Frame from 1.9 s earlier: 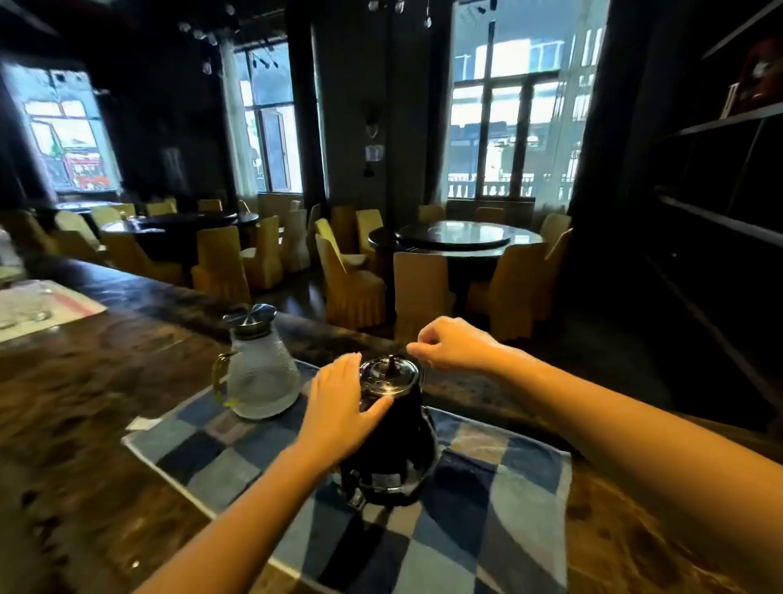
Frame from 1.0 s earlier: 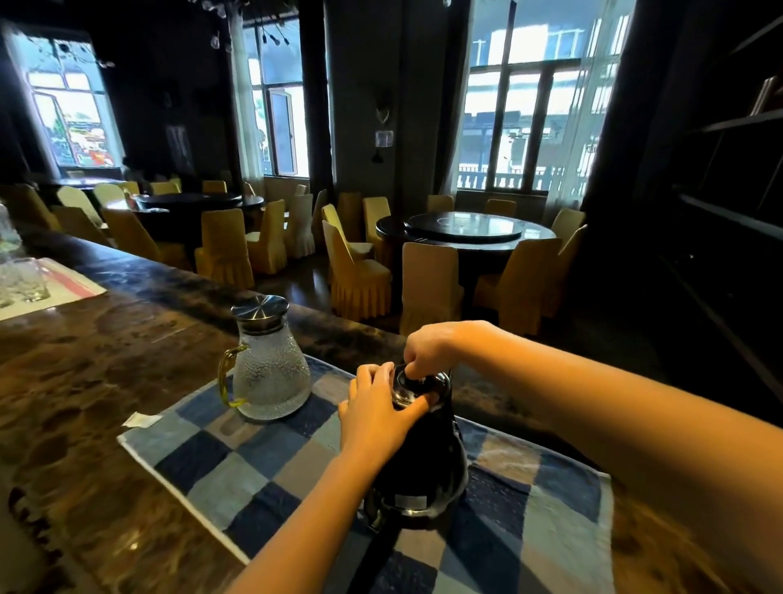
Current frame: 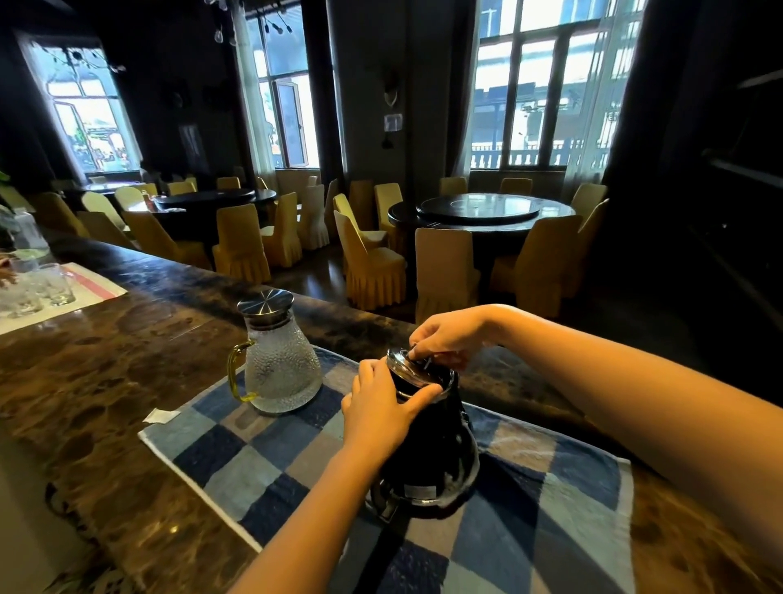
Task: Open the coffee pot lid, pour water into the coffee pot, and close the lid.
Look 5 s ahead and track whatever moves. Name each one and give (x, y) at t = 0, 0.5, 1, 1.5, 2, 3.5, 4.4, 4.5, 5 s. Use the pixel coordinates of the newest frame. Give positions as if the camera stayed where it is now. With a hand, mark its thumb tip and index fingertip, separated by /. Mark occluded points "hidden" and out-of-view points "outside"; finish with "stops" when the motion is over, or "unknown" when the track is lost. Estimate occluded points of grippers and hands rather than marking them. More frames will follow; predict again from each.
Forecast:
round metal coffee pot lid: (417, 367) (503, 361) (649, 482) (652, 502) stops
textured glass water pitcher: (278, 354) (278, 354) (278, 354) (278, 354) (278, 354) (261, 353) (302, 324) (319, 304) (482, 268)
left hand: (436, 381)/(401, 362) (438, 384)/(395, 350) (436, 389)/(394, 351) (436, 388)/(394, 351) (426, 384)/(386, 338) (244, 384)/(245, 335) (271, 355)/(274, 305) (290, 331)/(289, 286) (461, 282)/(459, 266)
right hand: (410, 352)/(425, 360) (502, 348)/(521, 359) (627, 462)/(651, 470) (628, 482)/(655, 473) (505, 394)/(513, 335) (250, 345)/(242, 371) (294, 271)/(311, 289) (308, 241)/(325, 263) (442, 174)/(481, 189)

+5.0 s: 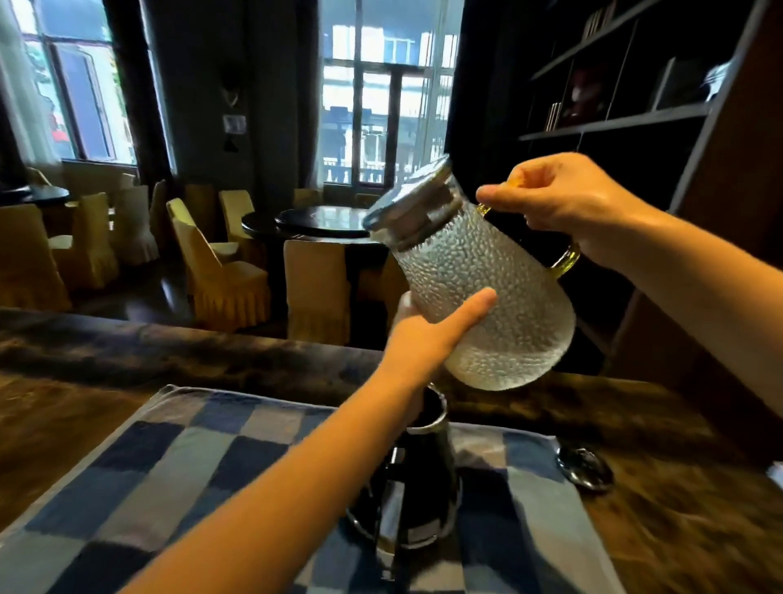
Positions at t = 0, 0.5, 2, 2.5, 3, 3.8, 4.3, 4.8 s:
textured glass water pitcher: (480, 284) (544, 360) (517, 363) (513, 360) (515, 366) (540, 433) (535, 381) (316, 307)
left hand: (498, 301)/(457, 283) (562, 363)/(507, 355) (508, 366)/(498, 363) (505, 363)/(512, 360) (508, 359)/(506, 366) (562, 425)/(506, 410) (556, 386)/(492, 349) (311, 290)/(308, 258)
right hand: (470, 189)/(517, 208) (468, 306)/(500, 295) (419, 328)/(450, 299) (409, 331)/(440, 298) (417, 318)/(453, 299) (517, 348)/(550, 377) (575, 282)/(610, 328) (366, 207)/(367, 250)

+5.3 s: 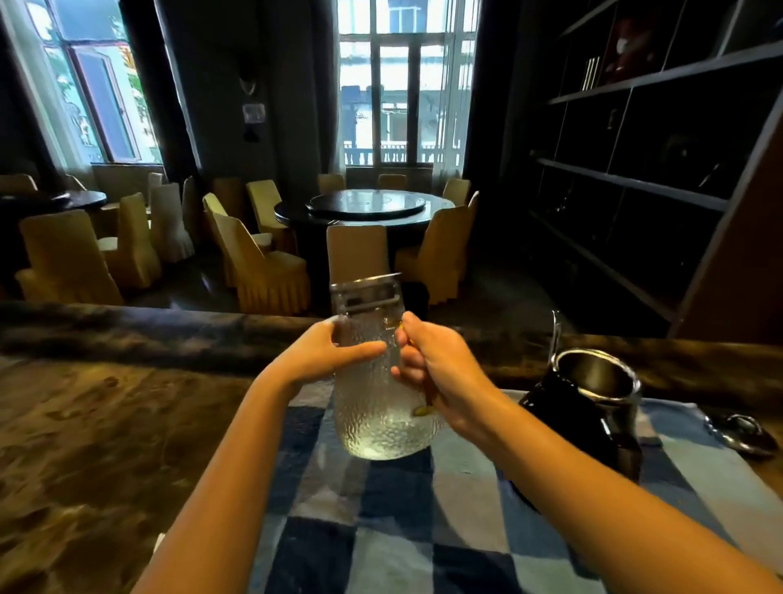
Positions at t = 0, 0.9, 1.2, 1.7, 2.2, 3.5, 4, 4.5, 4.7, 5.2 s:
round metal coffee pot lid: (741, 435) (741, 435) (741, 435) (741, 435) (741, 435) (717, 423) (600, 352) (583, 372) (582, 378) (591, 381)
textured glass water pitcher: (380, 374) (346, 407) (350, 407) (346, 413) stops
left hand: (391, 348)/(376, 327) (319, 415)/(333, 371) (319, 415)/(326, 371) (339, 380)/(286, 306) (601, 375)/(514, 286) (643, 393)/(556, 337) (673, 392)/(560, 336) (646, 392)/(554, 337) (641, 392)/(552, 341) (656, 388)/(564, 344)
right hand: (403, 313)/(398, 340) (296, 446)/(283, 452) (303, 447)/(284, 455) (389, 407)/(371, 385) (576, 348)/(562, 289) (722, 402)/(745, 418) (608, 332)/(629, 341) (571, 352)/(587, 359) (569, 357)/(590, 364) (569, 353)/(608, 364)

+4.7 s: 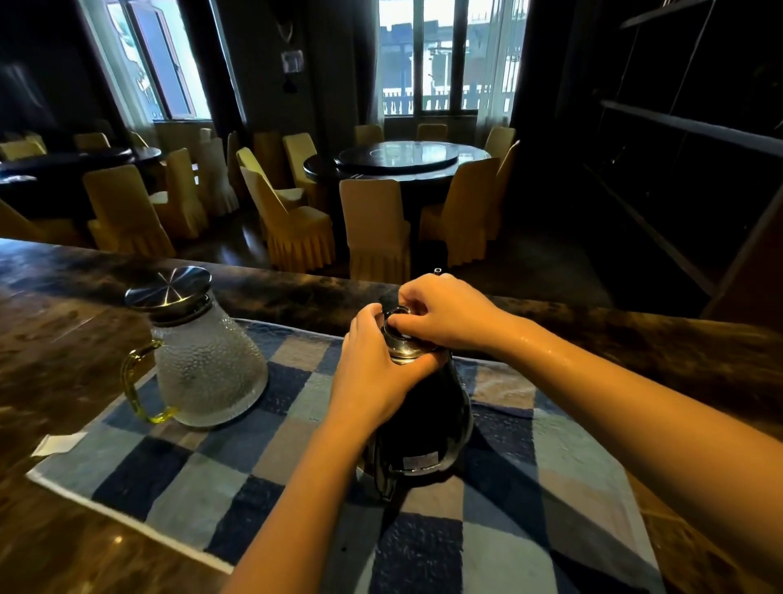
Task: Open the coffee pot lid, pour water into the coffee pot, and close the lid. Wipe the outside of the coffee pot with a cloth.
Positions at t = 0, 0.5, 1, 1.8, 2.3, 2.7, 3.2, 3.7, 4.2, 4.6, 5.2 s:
green and pink cleaning cloth: outside outside outside outside outside outside outside (527, 434) (500, 442) (502, 430) (496, 381)
left hand: (443, 356)/(381, 298) (451, 353)/(394, 302) (440, 349)/(386, 298) (439, 349)/(379, 294) (440, 355)/(385, 305) (453, 341)/(426, 299) (448, 317)/(437, 307) (444, 318)/(440, 309) (442, 315)/(443, 303) stops
right hand: (385, 315)/(409, 324) (385, 310)/(413, 324) (378, 307)/(384, 292) (393, 303)/(395, 327) (567, 373)/(568, 379) outside (777, 505)/(750, 463) (496, 406)/(495, 398) (483, 439)/(473, 419) (447, 451)/(463, 391) (479, 358)/(446, 346)

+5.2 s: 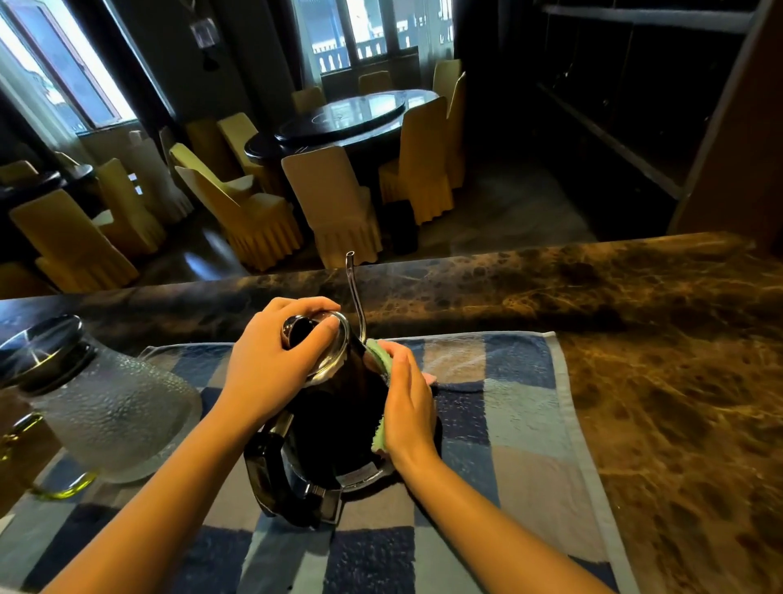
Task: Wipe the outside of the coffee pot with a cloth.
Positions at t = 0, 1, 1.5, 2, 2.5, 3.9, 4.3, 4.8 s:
green and pink cleaning cloth: (383, 398) (345, 416) (342, 405) (359, 398) (361, 382) (333, 438) (341, 409) (353, 432)
left hand: (334, 317)/(341, 299) (329, 314)/(343, 304) (326, 314)/(332, 301) (326, 313)/(330, 302) (329, 311)/(331, 303) (325, 311)/(326, 298) stops
right hand: (400, 350)/(369, 340) (355, 352)/(344, 316) (337, 343)/(346, 297) (343, 357)/(337, 312) (352, 349)/(340, 309) (371, 418)/(380, 374) (373, 369)/(393, 329) (395, 395)/(395, 357)

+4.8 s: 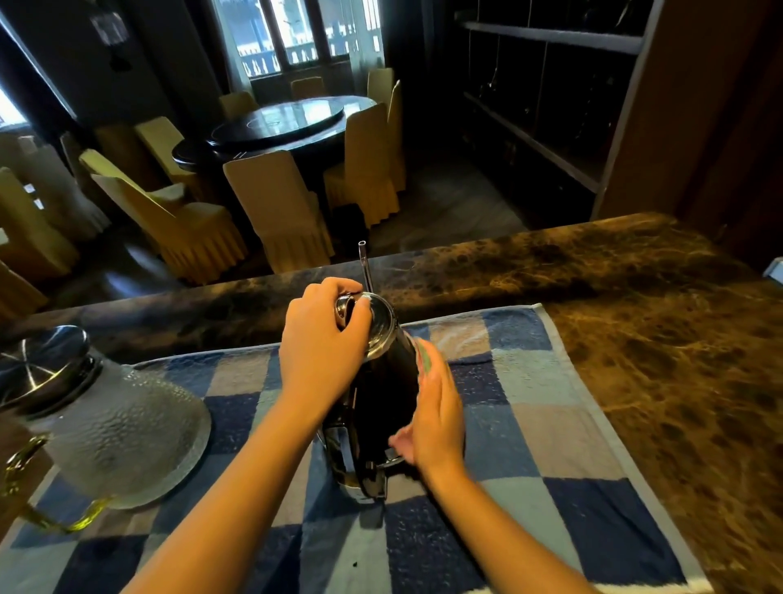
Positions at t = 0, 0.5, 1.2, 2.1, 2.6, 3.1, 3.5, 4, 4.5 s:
green and pink cleaning cloth: (414, 398) (412, 394) (414, 392) (418, 381) (403, 335) (414, 347) (384, 316) (387, 303) (404, 377)
left hand: (362, 294)/(360, 283) (361, 294)/(359, 282) (393, 302)/(382, 283) (395, 308)/(375, 286) (394, 308)/(368, 286) (390, 302)/(358, 256) (390, 301)/(340, 245) (384, 303)/(366, 285) (385, 302)/(366, 284)
right hand: (429, 368)/(420, 335) (424, 353)/(408, 331) (415, 344)/(388, 321) (424, 344)/(398, 332) (406, 336)/(386, 326) (413, 336)/(392, 333) (386, 306)/(378, 329) (386, 292)/(366, 312) (403, 314)/(379, 295)

